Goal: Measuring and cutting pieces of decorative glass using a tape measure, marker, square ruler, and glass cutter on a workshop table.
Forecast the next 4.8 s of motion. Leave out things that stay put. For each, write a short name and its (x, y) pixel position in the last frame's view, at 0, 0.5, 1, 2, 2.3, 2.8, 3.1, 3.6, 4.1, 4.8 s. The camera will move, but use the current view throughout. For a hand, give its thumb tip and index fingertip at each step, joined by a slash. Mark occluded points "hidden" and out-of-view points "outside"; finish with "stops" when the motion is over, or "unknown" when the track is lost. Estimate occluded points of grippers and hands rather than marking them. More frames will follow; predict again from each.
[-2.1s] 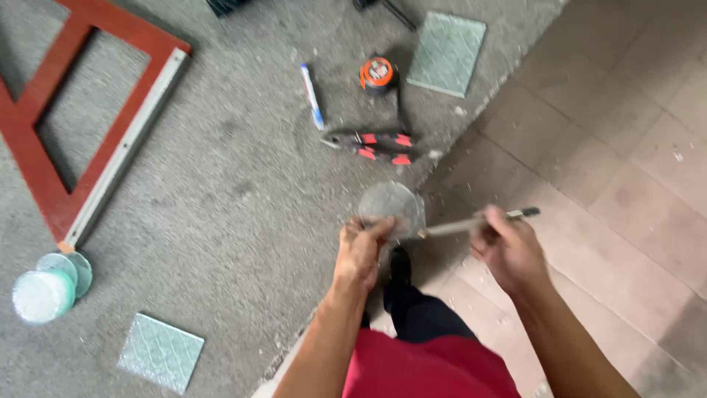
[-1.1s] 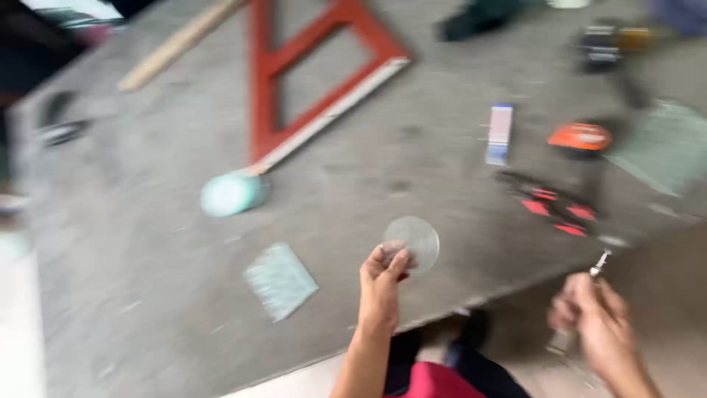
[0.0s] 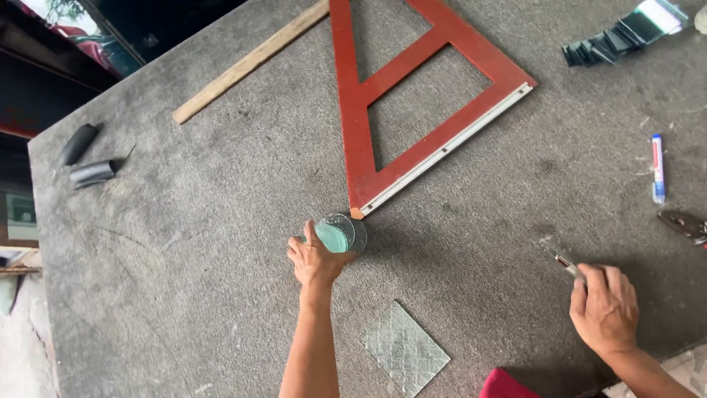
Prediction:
round patterned glass disc: (329, 239) (341, 233) (350, 232) hidden hidden hidden hidden hidden (305, 259) (305, 259)
pen-style glass cutter: (577, 272) (582, 270) (605, 296) outside outside outside outside outside outside outside
left hand: (353, 258)/(309, 221) (353, 258)/(327, 218) (369, 257)/(333, 210) unknown
right hand: (580, 284)/(582, 267) (596, 286)/(587, 267) (607, 281)/(587, 285) unknown

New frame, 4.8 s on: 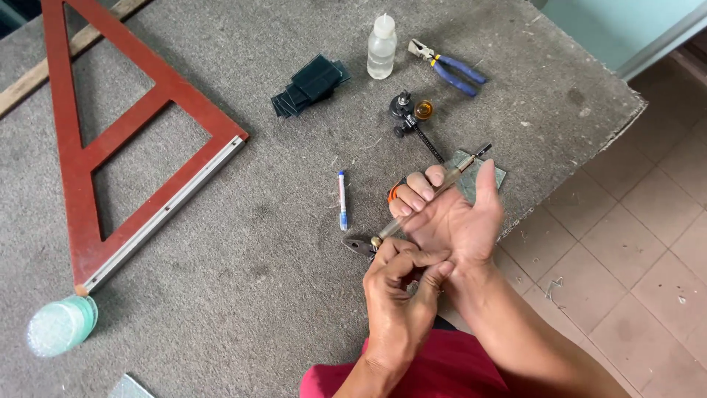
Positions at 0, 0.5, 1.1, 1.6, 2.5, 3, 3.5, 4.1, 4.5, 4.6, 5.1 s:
pen-style glass cutter: (431, 197) (447, 191) (504, 156) (497, 207) (470, 392) outside outside (431, 224) (382, 161) (380, 150) (370, 159)
square patterned glass piece: (475, 177) (475, 177) (473, 183) (415, 225) (258, 339) (271, 320) (292, 313) (268, 297) (276, 308) stops
black circle glass cutter with amber knob: (411, 115) (411, 115) (411, 115) (411, 115) (411, 115) (411, 115) (411, 115) (411, 115) (411, 115) (411, 115) (419, 99)
left hand: (448, 268)/(445, 258) (389, 249)/(404, 267) (322, 366)/(322, 372) (337, 318)/(307, 275) (275, 354)/(266, 339) (262, 355)/(268, 344) (276, 317)/(273, 306) (252, 305)/(233, 292) (274, 345)/(248, 352) (277, 344)/(250, 350) (271, 347)/(238, 345)
right hand: (491, 160)/(445, 185) (467, 160)/(452, 180) (492, 183)/(510, 171) unknown

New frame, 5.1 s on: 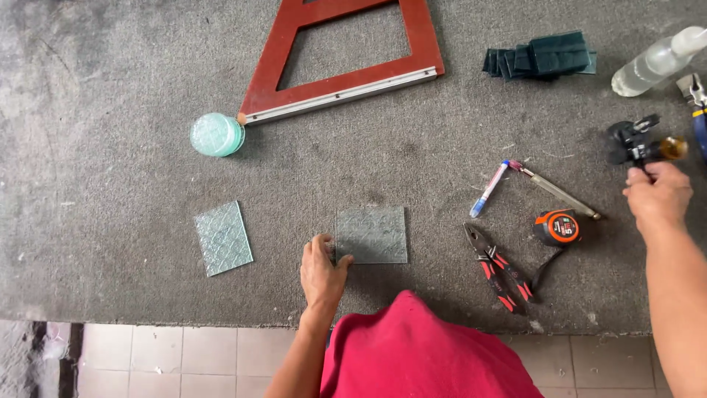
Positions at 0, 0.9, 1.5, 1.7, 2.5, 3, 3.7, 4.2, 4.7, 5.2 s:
square patterned glass piece: (371, 235) (388, 231) stops
black circle glass cutter with amber knob: (643, 145) (390, 253) (386, 238) (384, 225) (398, 244) (389, 239) (389, 234) (393, 233) (391, 230) (370, 225)
left hand: (348, 259)/(328, 239) (389, 271)/(382, 224) (374, 249)/(365, 213) (350, 235)/(336, 193) (248, 144)/(208, 112) (314, 196)/(294, 164) (382, 253)/(368, 213) (381, 248)/(369, 214) (378, 246)/(373, 213) (373, 246)/(374, 215)
right hand: (637, 174)/(643, 172) (411, 272)/(412, 268) (455, 237)/(452, 236) (445, 223)/(443, 222) (452, 241)/(451, 238) (444, 237)/(445, 230) (453, 228)/(453, 224) (455, 227)/(454, 224) (405, 223)/(408, 212) (352, 219)/(373, 228)

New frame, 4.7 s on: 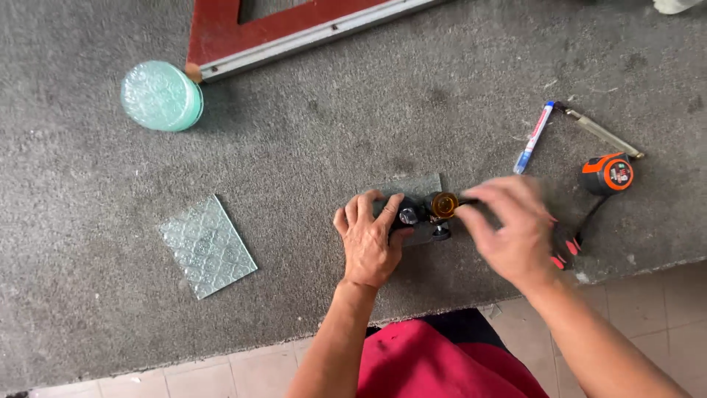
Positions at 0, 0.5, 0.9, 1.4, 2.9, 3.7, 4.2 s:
black circle glass cutter with amber knob: (429, 212) (405, 211) (416, 216) (432, 224) (445, 211) (444, 217) (410, 233)
left hand: (411, 232)/(401, 195) (402, 231)/(399, 195) (404, 231)/(399, 198) (387, 233)/(372, 195) (433, 230)/(430, 216) (382, 188)/(357, 126) (381, 187)/(353, 131)
right hand: (458, 206)/(464, 193) (393, 211)/(415, 216) (396, 203)/(420, 204) (441, 183)/(452, 190) (497, 203)/(495, 192) (494, 206)/(503, 210) (399, 273)/(411, 293)

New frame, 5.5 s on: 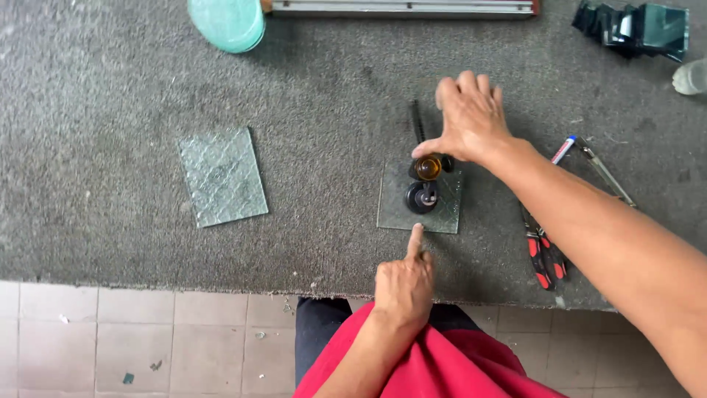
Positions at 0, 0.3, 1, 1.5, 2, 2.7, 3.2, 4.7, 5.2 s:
pen-style glass cutter: (606, 175) (606, 175) (606, 175) (606, 175) (606, 175) (606, 175) (606, 175) (558, 260) (491, 246)
black circle glass cutter with amber knob: (425, 179) (449, 184) (465, 191) (469, 192) (456, 208) (468, 194) (538, 65) (502, 33) (502, 33)
red and black pliers: (541, 245) (541, 245) (541, 245) (541, 245) (541, 245) (541, 245) (545, 219) outside outside
left hand: (422, 267)/(415, 266) (411, 274)/(420, 259) (398, 232)/(400, 226) (405, 229)/(408, 215) (428, 204)/(436, 184) (437, 206)/(440, 180) (518, 93)/(501, 81) unknown
right hand: (416, 155)/(445, 105) (469, 166)/(502, 144) (481, 185)/(520, 191) (497, 192)/(530, 184) (435, 194)/(438, 184) (491, 195)/(502, 189) (541, 228)/(561, 210) (577, 237)/(553, 242) (485, 273)/(484, 254)

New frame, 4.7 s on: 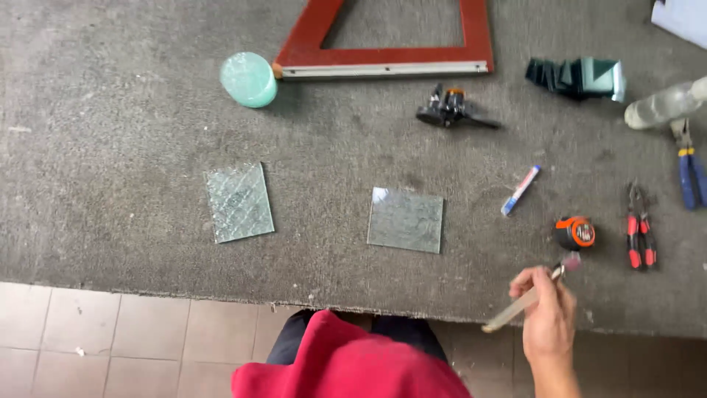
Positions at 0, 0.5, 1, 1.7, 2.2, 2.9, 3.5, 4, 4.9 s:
pen-style glass cutter: (528, 297) (470, 285) (449, 253) (466, 246) (514, 290) (480, 289) (481, 278) (477, 293) (429, 266)
right hand: (541, 276)/(521, 280) (464, 308)/(464, 290) (450, 274)/(452, 269) (464, 274)/(474, 264) (480, 280)/(484, 269) (463, 268)/(468, 263) (465, 256)/(466, 265) (463, 269)/(465, 280) (416, 243)/(420, 255)

